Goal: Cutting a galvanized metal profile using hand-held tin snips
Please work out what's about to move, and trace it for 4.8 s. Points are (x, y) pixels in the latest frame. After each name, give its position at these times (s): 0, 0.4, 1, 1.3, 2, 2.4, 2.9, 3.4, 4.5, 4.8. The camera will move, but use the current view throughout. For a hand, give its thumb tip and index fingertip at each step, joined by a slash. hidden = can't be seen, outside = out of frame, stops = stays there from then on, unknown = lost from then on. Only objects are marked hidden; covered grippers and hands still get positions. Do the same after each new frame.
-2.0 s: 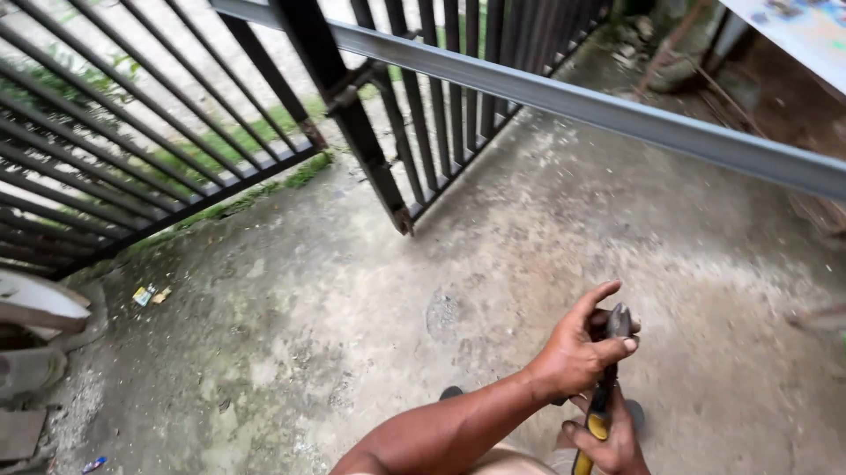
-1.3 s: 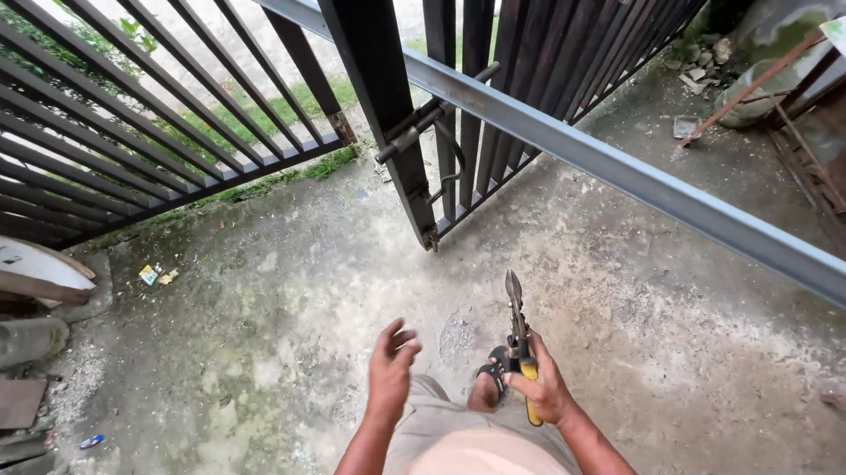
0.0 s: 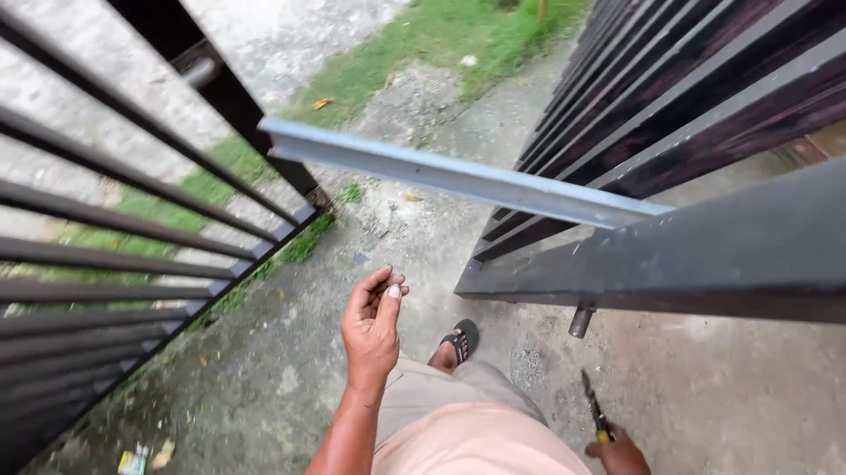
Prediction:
yellow-handled tin snips: (599, 420) (532, 466) outside (524, 419) (524, 334) (526, 305) (525, 296) (529, 294) stops
long galvanized metal profile: (489, 182) (489, 182) (580, 194) (565, 205) (565, 204) (574, 204) (568, 195) stops
left hand: (392, 291)/(389, 272) (401, 171)/(413, 113) (389, 182)/(396, 175) (394, 183)/(404, 179) (393, 176)/(407, 170) stops
right hand: (588, 445)/(604, 428) outside/(535, 474) outside/(509, 474) (501, 428)/(530, 420) (499, 364)/(514, 321) (498, 335)/(508, 297) (492, 327)/(517, 285) (496, 324)/(518, 287) (499, 319)/(528, 289) (499, 319)/(529, 291)

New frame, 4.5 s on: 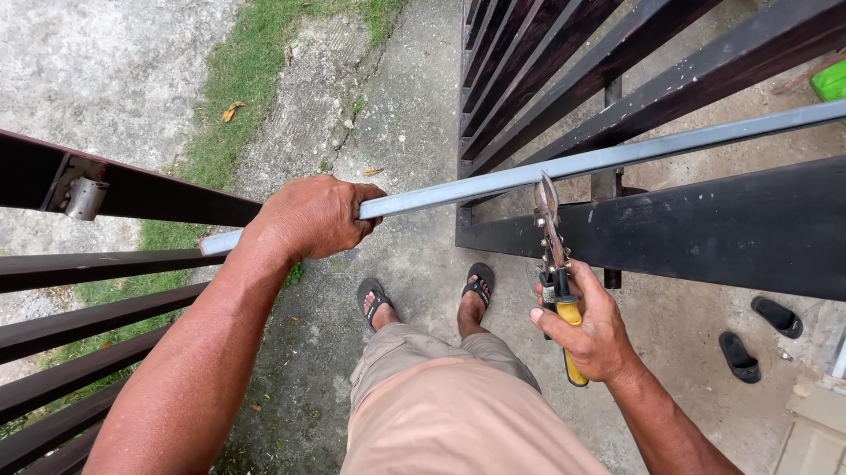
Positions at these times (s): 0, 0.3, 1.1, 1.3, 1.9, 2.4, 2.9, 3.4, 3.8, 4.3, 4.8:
yellow-handled tin snips: (558, 274) (558, 272) (555, 275) (553, 277) (559, 301) (556, 292) (556, 291) (555, 304) (548, 311) (477, 289) (472, 278)
long galvanized metal profile: (555, 169) (553, 170) (555, 177) (553, 180) (550, 186) (549, 188) (548, 188) (549, 187) (554, 185) (558, 189) (544, 194)
left hand: (369, 221)/(376, 213) (370, 223)/(379, 216) (379, 236)/(378, 208) (379, 243)/(379, 212) (384, 245)/(375, 221) (382, 244)/(385, 222) (381, 243)/(385, 220) (385, 247)/(374, 223) (403, 248)/(403, 200) (466, 267)/(441, 240) (485, 271)/(467, 252)
right hand: (537, 313)/(550, 267) (535, 311)/(551, 267) (533, 313)/(541, 270) (531, 315)/(540, 276) (542, 345)/(535, 309) (532, 338)/(534, 300) (534, 337)/(540, 297) (534, 348)/(532, 310) (527, 356)/(534, 305) (471, 340)/(489, 262) (451, 337)/(502, 250)

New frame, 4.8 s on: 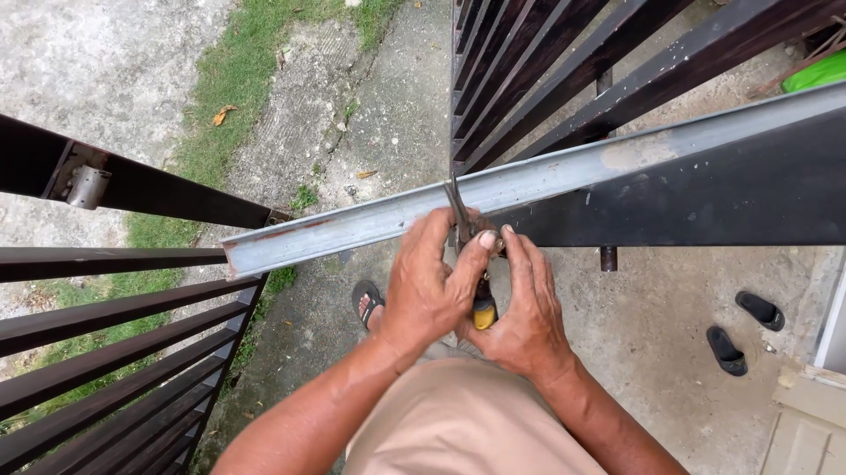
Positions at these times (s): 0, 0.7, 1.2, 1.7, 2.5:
yellow-handled tin snips: (476, 257) (536, 303) (579, 353) (658, 406) (703, 337)
left hand: (491, 245)/(472, 229) (536, 279)/(564, 251) (593, 316)/(611, 298) (676, 412)/(672, 384) (704, 325)/(695, 307)
right hand: (455, 319)/(504, 231) (564, 402)/(506, 307) (570, 446)/(524, 372) outside outside

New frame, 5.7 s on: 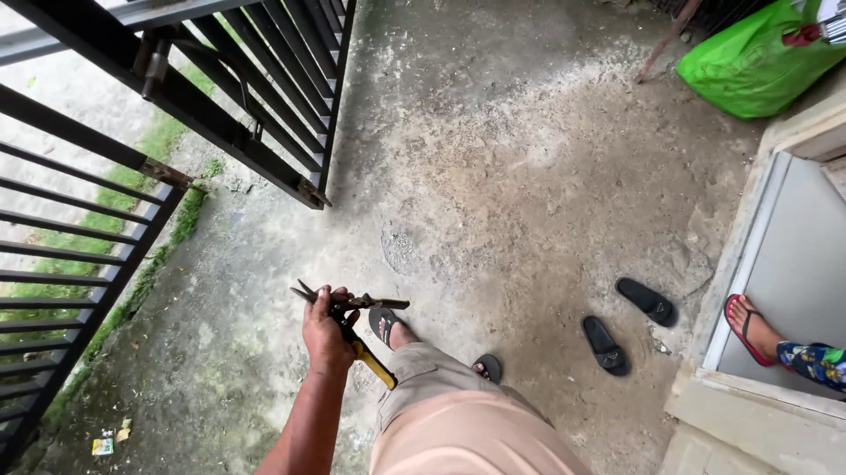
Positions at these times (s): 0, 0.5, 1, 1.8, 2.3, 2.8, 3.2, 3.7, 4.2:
yellow-handled tin snips: (346, 317) (358, 325) (268, 287) (39, 194) (113, 122) (106, 143) (99, 108) (101, 106) (104, 100)
long galvanized metal profile: (145, 13) (145, 13) (145, 13) (145, 13) (145, 13) (134, 53) (124, 60) (126, 65) (132, 66)
left hand: (325, 291)/(328, 287) (335, 297)/(339, 293) (246, 261)/(255, 258) outside outside (20, 64)/(33, 42) (19, 49)/(26, 43) stops

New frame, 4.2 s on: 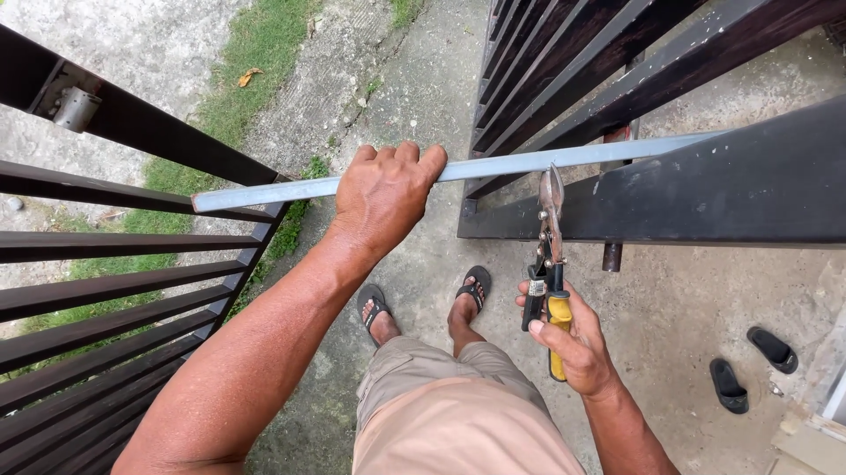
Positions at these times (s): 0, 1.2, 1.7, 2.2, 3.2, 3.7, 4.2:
yellow-handled tin snips: (551, 269) (552, 268) (550, 267) (553, 263) (549, 252) stops
left hand: (411, 170)/(424, 167) (419, 168)/(427, 167) (421, 169)/(427, 168) (420, 169)/(428, 167) (489, 215)/(485, 185) (566, 268)/(548, 251) (564, 264)/(545, 245)
right hand: (537, 324)/(529, 283) (539, 334)/(533, 277) (536, 332)/(531, 277) (544, 329)/(534, 272) (521, 304)/(534, 263) (521, 309)/(554, 275) (513, 321)/(525, 301)

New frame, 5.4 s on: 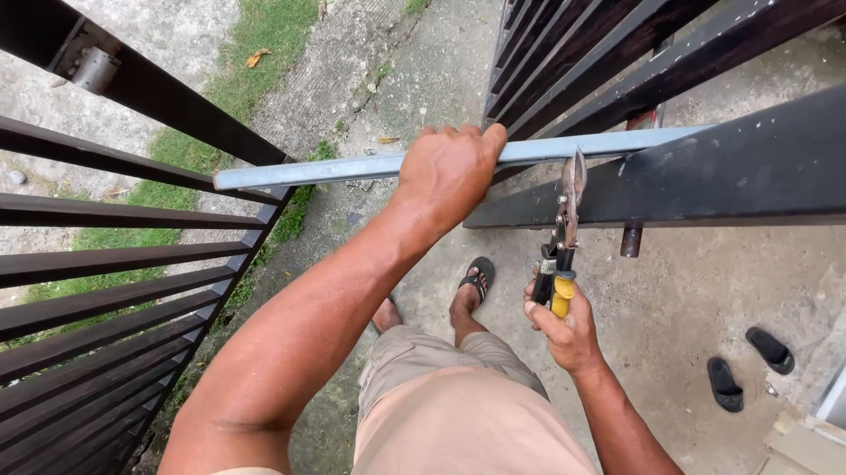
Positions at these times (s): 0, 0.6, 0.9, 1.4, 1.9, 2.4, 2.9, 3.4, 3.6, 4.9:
yellow-handled tin snips: (564, 244) (576, 246) (577, 247) (573, 246) (570, 244) (578, 241) (553, 268) (535, 312) (532, 312) (529, 281)
left hand: (478, 154)/(486, 148) (478, 151)/(489, 153) (477, 149)/(488, 153) (478, 150)/(488, 155) (478, 152)/(490, 154) (480, 151)/(491, 154) (477, 150)/(488, 149) (488, 162)/(485, 135) (488, 160)/(485, 137) (491, 167)/(486, 146)
right hand: (527, 308)/(533, 279) (552, 314)/(555, 290) (549, 303)/(558, 285) (546, 312)/(550, 273) (537, 300)/(546, 273) (550, 292)/(561, 275) (531, 327)/(529, 293) (515, 366)/(519, 336) (511, 369)/(516, 335) (485, 330)/(500, 296)

